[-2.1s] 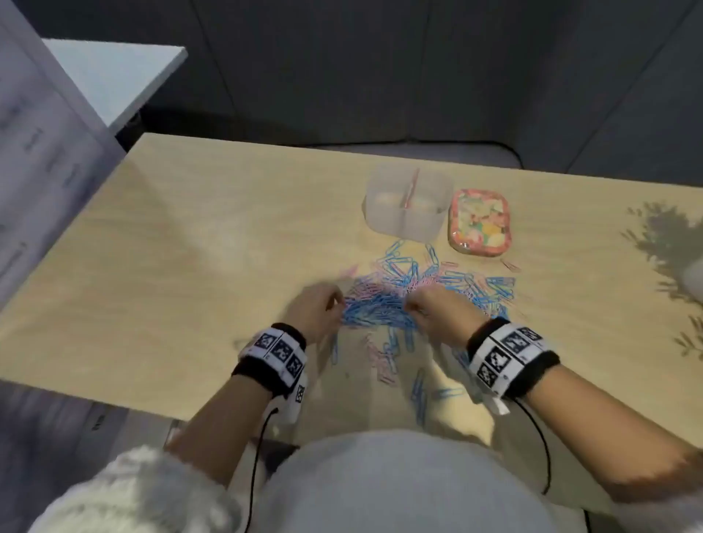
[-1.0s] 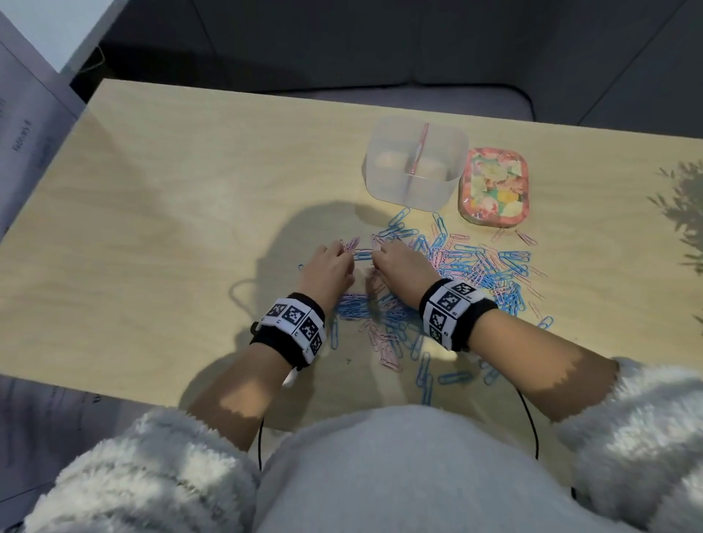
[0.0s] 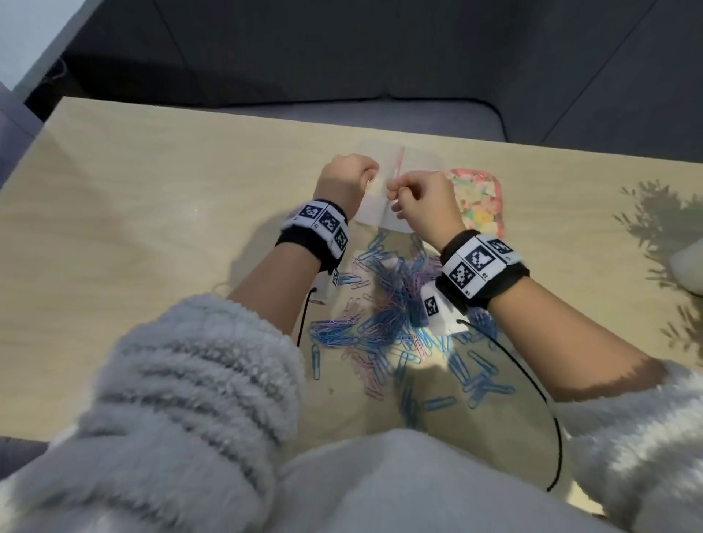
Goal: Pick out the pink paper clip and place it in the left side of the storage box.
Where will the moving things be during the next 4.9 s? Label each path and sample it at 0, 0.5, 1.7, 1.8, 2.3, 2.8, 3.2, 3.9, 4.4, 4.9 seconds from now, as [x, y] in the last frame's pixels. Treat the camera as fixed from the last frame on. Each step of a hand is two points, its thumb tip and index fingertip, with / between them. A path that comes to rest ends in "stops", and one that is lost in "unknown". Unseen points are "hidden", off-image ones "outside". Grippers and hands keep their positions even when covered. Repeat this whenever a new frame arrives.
pink paper clip: hidden hidden [325, 283] [325, 283] [331, 278] [326, 274] [375, 170] hidden hidden hidden
pink paper clip: hidden hidden hidden hidden hidden hidden hidden hidden [368, 300] [381, 203]
left hand: [372, 169]/[376, 171] [337, 262]/[324, 255] [305, 259]/[315, 254] [305, 257]/[317, 254] [326, 273]/[321, 268] [324, 266]/[322, 265] [376, 175]/[374, 172] [352, 287]/[344, 286] [354, 300]/[352, 296] [348, 304]/[351, 302]
right hand: [408, 192]/[388, 192] [383, 254]/[372, 257] [376, 264]/[370, 262] [385, 252]/[373, 254] [362, 288]/[370, 292] [368, 167]/[368, 176] [395, 232]/[383, 232] [380, 300]/[382, 292] [376, 295]/[374, 293] [387, 205]/[389, 215]

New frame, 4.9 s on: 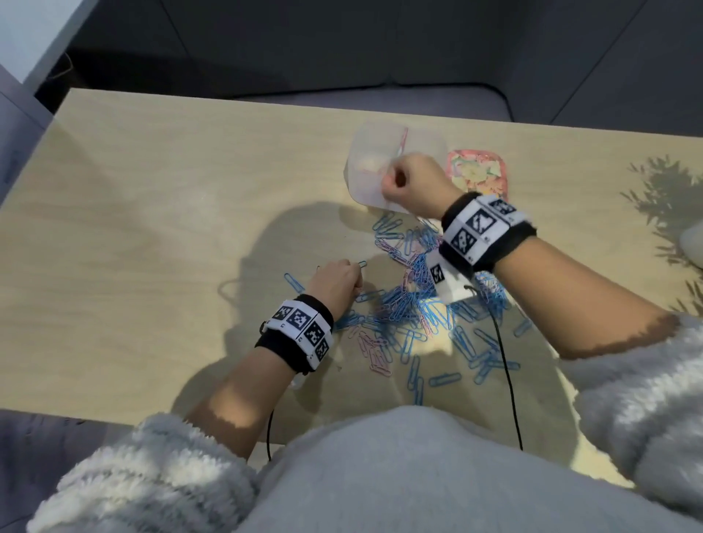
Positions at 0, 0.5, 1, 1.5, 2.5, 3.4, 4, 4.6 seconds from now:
small bunch of pink paper clips: hidden hidden hidden [421, 254] [424, 236] [411, 254] [418, 260] [426, 266]
left hand: [353, 284]/[356, 282] [363, 204]/[363, 204] [396, 182]/[389, 193] [373, 254]/[371, 253] [383, 237]/[383, 237] [372, 248]/[372, 245] [397, 284]/[384, 281] [387, 282]/[384, 281]
right hand: [391, 182]/[393, 193] [389, 147]/[378, 145] [428, 247]/[420, 248] [427, 261]/[418, 262] [429, 229]/[412, 231] [404, 256]/[404, 262] [430, 241]/[428, 244] [429, 273]/[422, 270]

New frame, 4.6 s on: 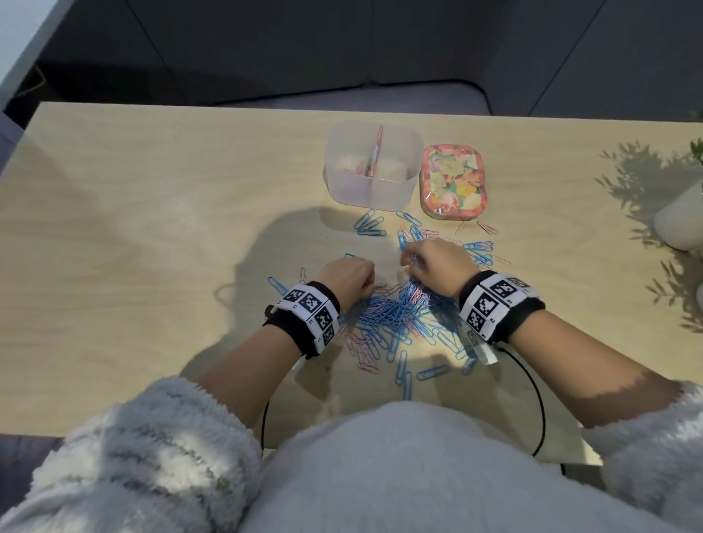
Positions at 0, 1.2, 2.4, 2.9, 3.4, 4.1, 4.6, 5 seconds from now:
small bunch of pink paper clips: [409, 262] [376, 159] hidden hidden hidden hidden hidden hidden
left hand: [371, 280]/[368, 279] [346, 156]/[352, 162] [276, 309]/[275, 304] [276, 304]/[277, 303] [290, 280]/[303, 288] [295, 275]/[301, 287] [309, 290]/[304, 290] [313, 294]/[307, 294]
right hand: [412, 268]/[405, 266] [386, 161]/[376, 165] [319, 296]/[316, 295] [330, 280]/[333, 281] [343, 252]/[342, 254] [317, 275]/[320, 270] [341, 272]/[335, 275] [328, 292]/[332, 296]

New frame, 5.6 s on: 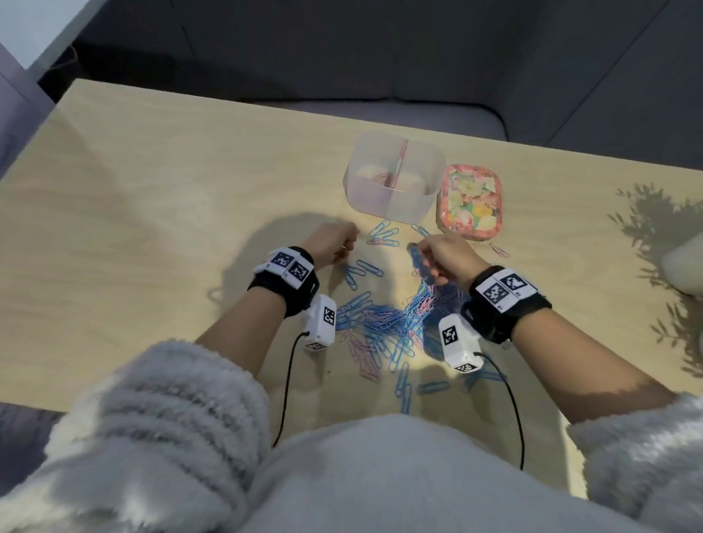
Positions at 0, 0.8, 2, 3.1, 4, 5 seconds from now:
left hand: [356, 234]/[353, 243] [328, 265]/[332, 260] [339, 320]/[331, 317] [341, 331]/[336, 328] [342, 318]/[350, 318] [365, 245]/[359, 249]
right hand: [422, 248]/[423, 255] [406, 287]/[400, 286] [347, 277]/[354, 279] [384, 327]/[377, 320] [373, 336]/[376, 335] [379, 169]/[367, 155]

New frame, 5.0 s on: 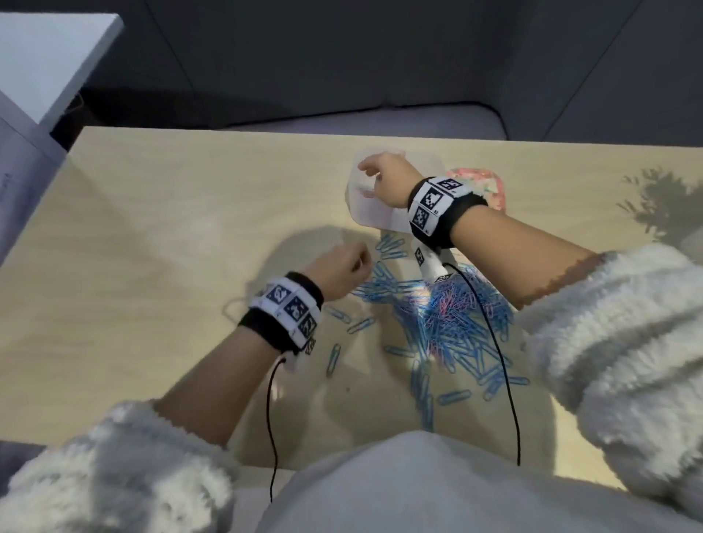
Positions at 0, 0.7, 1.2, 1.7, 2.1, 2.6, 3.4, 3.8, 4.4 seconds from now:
small bunch of pink paper clips: hidden hidden hidden hidden [460, 270] [468, 276] [480, 285] hidden hidden
left hand: [369, 261]/[364, 265] [390, 208]/[397, 209] [380, 291]/[376, 295] [383, 306]/[386, 304] [381, 286]/[384, 286] [398, 288]/[395, 286] [407, 285]/[406, 281] [395, 297]/[394, 290] [371, 265]/[380, 262]
right hand: [376, 184]/[363, 170] [452, 275]/[437, 277] [439, 286]/[440, 281] [430, 289]/[431, 289] [466, 264]/[453, 256] [407, 298]/[414, 291] [478, 270]/[471, 272] [431, 279]/[436, 280] [417, 289]/[423, 288]

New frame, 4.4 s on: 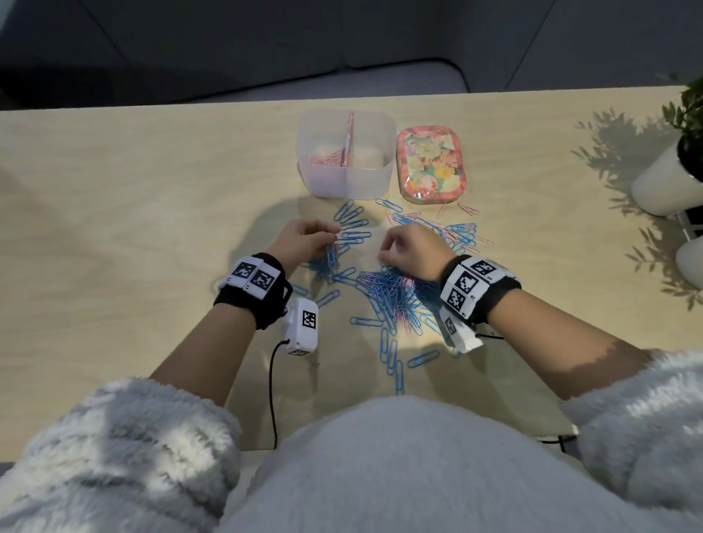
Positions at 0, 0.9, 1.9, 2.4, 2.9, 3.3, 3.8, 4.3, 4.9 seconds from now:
small bunch of pink paper clips: hidden hidden hidden hidden hidden hidden [414, 256] [386, 272] [427, 279]
blue paper clip: hidden hidden [373, 257] [364, 273] hidden hidden hidden hidden hidden
left hand: [331, 237]/[339, 234] [313, 238]/[327, 231] [368, 244]/[374, 238] [359, 257]/[359, 250] [304, 242]/[301, 245] [308, 244]/[300, 248] [351, 256]/[347, 273] [352, 296]/[350, 296] [335, 273]/[329, 280]
right hand: [380, 257]/[386, 256] [374, 283]/[367, 277] [371, 261]/[382, 273] [374, 271]/[378, 271] [426, 252]/[422, 256] [392, 289]/[384, 281] [413, 258]/[415, 263] [370, 286]/[384, 286] [434, 278]/[425, 272]

